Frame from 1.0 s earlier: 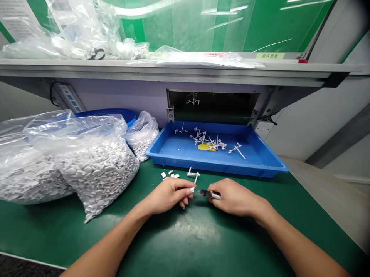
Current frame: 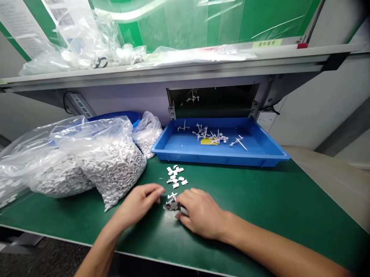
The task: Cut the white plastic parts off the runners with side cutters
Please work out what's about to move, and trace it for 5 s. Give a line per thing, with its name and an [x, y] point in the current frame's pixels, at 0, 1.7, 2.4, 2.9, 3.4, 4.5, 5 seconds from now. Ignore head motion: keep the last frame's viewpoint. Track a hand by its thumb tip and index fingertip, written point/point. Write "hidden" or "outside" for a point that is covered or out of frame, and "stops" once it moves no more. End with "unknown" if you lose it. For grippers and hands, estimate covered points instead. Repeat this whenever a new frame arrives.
side cutters with grey handles: [178, 207] [249, 189] stops

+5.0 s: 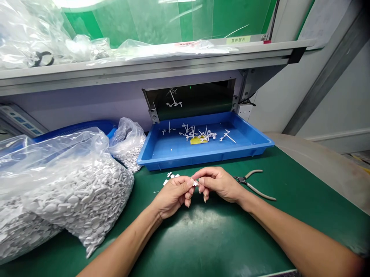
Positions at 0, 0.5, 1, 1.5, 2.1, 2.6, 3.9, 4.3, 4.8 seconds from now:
small white plastic part: [195, 183] [160, 185] hidden hidden hidden hidden hidden hidden hidden
small white plastic part: hidden [182, 193] [185, 193] [190, 177] [190, 178] stops
left hand: [196, 181]/[196, 188] [168, 168]/[170, 170] [186, 188]/[183, 199] [190, 178]/[193, 180] [191, 177]/[192, 179] [192, 177]/[193, 180] [191, 175]/[191, 180] [188, 174]/[190, 176] [191, 175]/[191, 179]
right hand: [199, 181]/[192, 179] [187, 194]/[183, 191] [193, 191]/[188, 191] [190, 178]/[189, 175] [190, 176]/[189, 175] [189, 177]/[190, 175] [193, 177]/[189, 175] [189, 175]/[190, 175] [191, 179]/[187, 173]

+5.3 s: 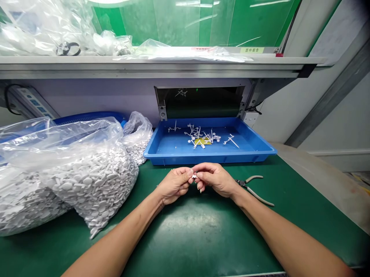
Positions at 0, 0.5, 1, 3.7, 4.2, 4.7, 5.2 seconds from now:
small white plastic part: [194, 176] [166, 166] hidden hidden hidden hidden hidden
small white plastic part: hidden hidden [189, 173] hidden hidden [185, 182] [165, 171]
left hand: [194, 172]/[193, 179] [168, 159]/[169, 159] [187, 169]/[190, 172] unknown
right hand: [197, 176]/[192, 171] [184, 190]/[180, 188] [191, 171]/[191, 173] unknown

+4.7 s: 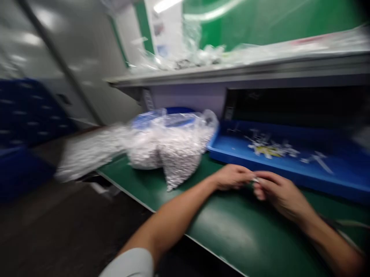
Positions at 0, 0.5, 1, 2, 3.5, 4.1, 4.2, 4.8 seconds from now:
small white plastic part: [255, 179] [232, 162] hidden hidden hidden hidden hidden hidden
small white plastic part: hidden hidden [258, 171] [259, 175] [263, 168] [264, 174] [264, 174] [229, 158]
left hand: [265, 180]/[261, 182] [242, 153]/[243, 157] [260, 171]/[259, 174] [261, 173]/[261, 176] [263, 166]/[261, 167] [266, 169]/[260, 176] [266, 170]/[260, 176] [235, 151]/[234, 152]

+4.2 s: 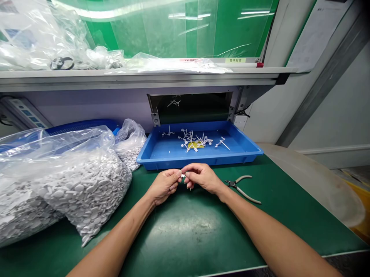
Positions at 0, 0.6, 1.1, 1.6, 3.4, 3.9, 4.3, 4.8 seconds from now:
small white plastic part: [183, 176] [153, 172] hidden hidden hidden hidden hidden hidden
left hand: [183, 172]/[182, 179] [157, 164]/[157, 164] [170, 170]/[174, 171] [175, 174]/[181, 176] unknown
right hand: [186, 175]/[182, 173] [179, 180]/[174, 179] [177, 172]/[175, 172] [176, 173]/[177, 173] unknown

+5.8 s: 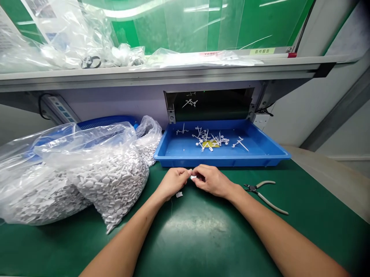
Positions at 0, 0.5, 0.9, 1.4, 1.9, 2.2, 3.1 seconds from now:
small white plastic part: [193, 177] [194, 168] [194, 164] [195, 165] [196, 167] [196, 168] [193, 170]
left hand: [192, 169]/[188, 178] [195, 168]/[194, 172] [195, 166]/[194, 169] [195, 167]/[194, 172] [196, 167]/[193, 173] [196, 166]/[192, 174] [194, 164]/[188, 173]
right hand: [196, 180]/[194, 179] [194, 168]/[192, 164] [197, 165]/[192, 163] [197, 166]/[192, 164] [199, 168]/[193, 168] [199, 169]/[191, 167] [195, 171]/[189, 167]

